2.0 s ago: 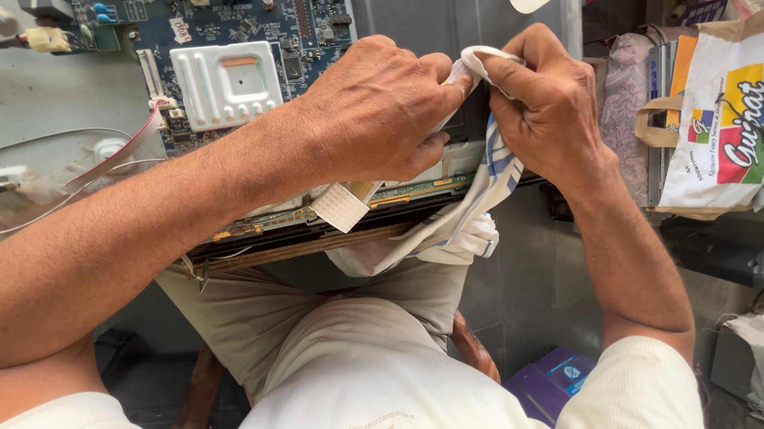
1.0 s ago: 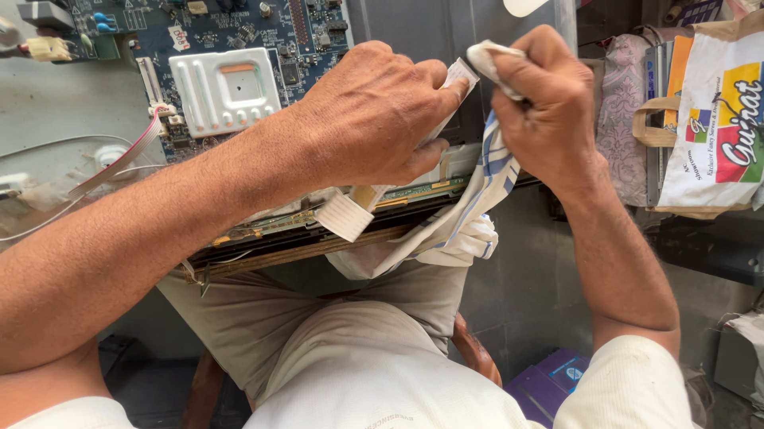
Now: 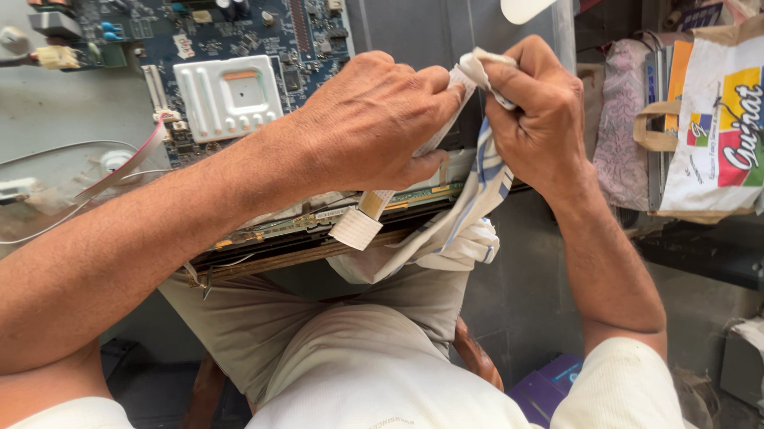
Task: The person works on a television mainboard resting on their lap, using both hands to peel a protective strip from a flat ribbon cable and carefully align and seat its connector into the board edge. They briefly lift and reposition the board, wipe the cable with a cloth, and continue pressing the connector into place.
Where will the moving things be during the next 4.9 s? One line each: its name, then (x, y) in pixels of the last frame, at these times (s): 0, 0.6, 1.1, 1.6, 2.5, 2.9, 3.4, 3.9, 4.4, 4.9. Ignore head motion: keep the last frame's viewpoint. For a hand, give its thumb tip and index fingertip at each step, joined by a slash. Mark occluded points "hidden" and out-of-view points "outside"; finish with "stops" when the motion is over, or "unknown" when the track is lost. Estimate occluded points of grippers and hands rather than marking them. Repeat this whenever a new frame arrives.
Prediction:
white flat ribbon cable: (381, 197) (383, 195) (383, 196) (382, 196) (381, 194) (381, 194) (422, 149) (420, 152) (420, 152) (415, 168)
white cloth with blue stripes: (464, 220) (465, 220) (465, 220) (465, 220) (463, 222) (465, 220) (467, 222) (474, 219) (459, 261) (433, 258)
left hand: (438, 156)/(432, 102) (437, 155)/(433, 97) (433, 155)/(439, 100) (433, 158)/(437, 103) (434, 161)/(426, 110) (435, 160)/(431, 104) (430, 160)/(430, 100) (434, 163)/(429, 107) (434, 158)/(428, 105) (423, 130)/(434, 102)
right hand: (486, 89)/(474, 66) (484, 92)/(471, 66) (496, 95)/(487, 69) (500, 101)/(491, 75) (482, 96)/(463, 68) (488, 96)/(468, 74) (487, 98)/(471, 74) (541, 115)/(541, 88) (599, 189)/(623, 174) (509, 93)/(505, 65)

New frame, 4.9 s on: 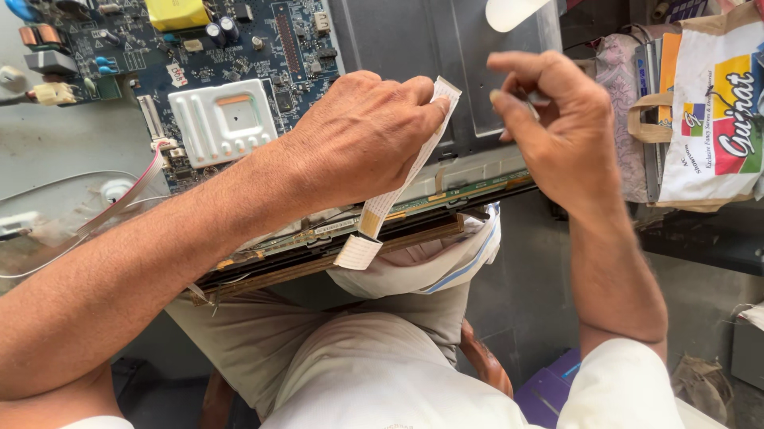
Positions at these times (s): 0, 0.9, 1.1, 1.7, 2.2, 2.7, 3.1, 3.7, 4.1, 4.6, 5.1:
small metal blade: (532, 100) (473, 78) (470, 80) (469, 81) stops
left hand: (416, 139)/(426, 110) (417, 137)/(422, 110) (416, 138)/(425, 106) (418, 138)/(425, 106) (423, 136)/(434, 102) (419, 141)/(437, 95) (419, 138)/(434, 97) (419, 139)/(438, 96) (417, 141)/(435, 100) (417, 140)/(438, 95) (417, 140)/(433, 100)
right hand: (499, 98)/(493, 71) (480, 86)/(482, 85) (476, 86)/(481, 86) stops

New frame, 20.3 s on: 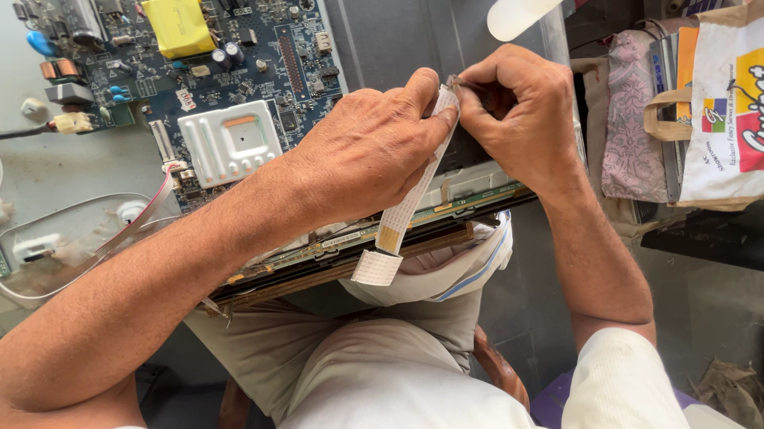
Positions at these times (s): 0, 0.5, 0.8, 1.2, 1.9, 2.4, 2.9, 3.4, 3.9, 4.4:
left hand: (420, 150)/(433, 113) (420, 150)/(433, 114) (424, 150)/(433, 116) (423, 149)/(435, 114) (423, 151)/(432, 118) (421, 152)/(431, 120) (420, 153)/(430, 121) (421, 152)/(431, 121) (422, 152)/(434, 115) (426, 155)/(445, 93)

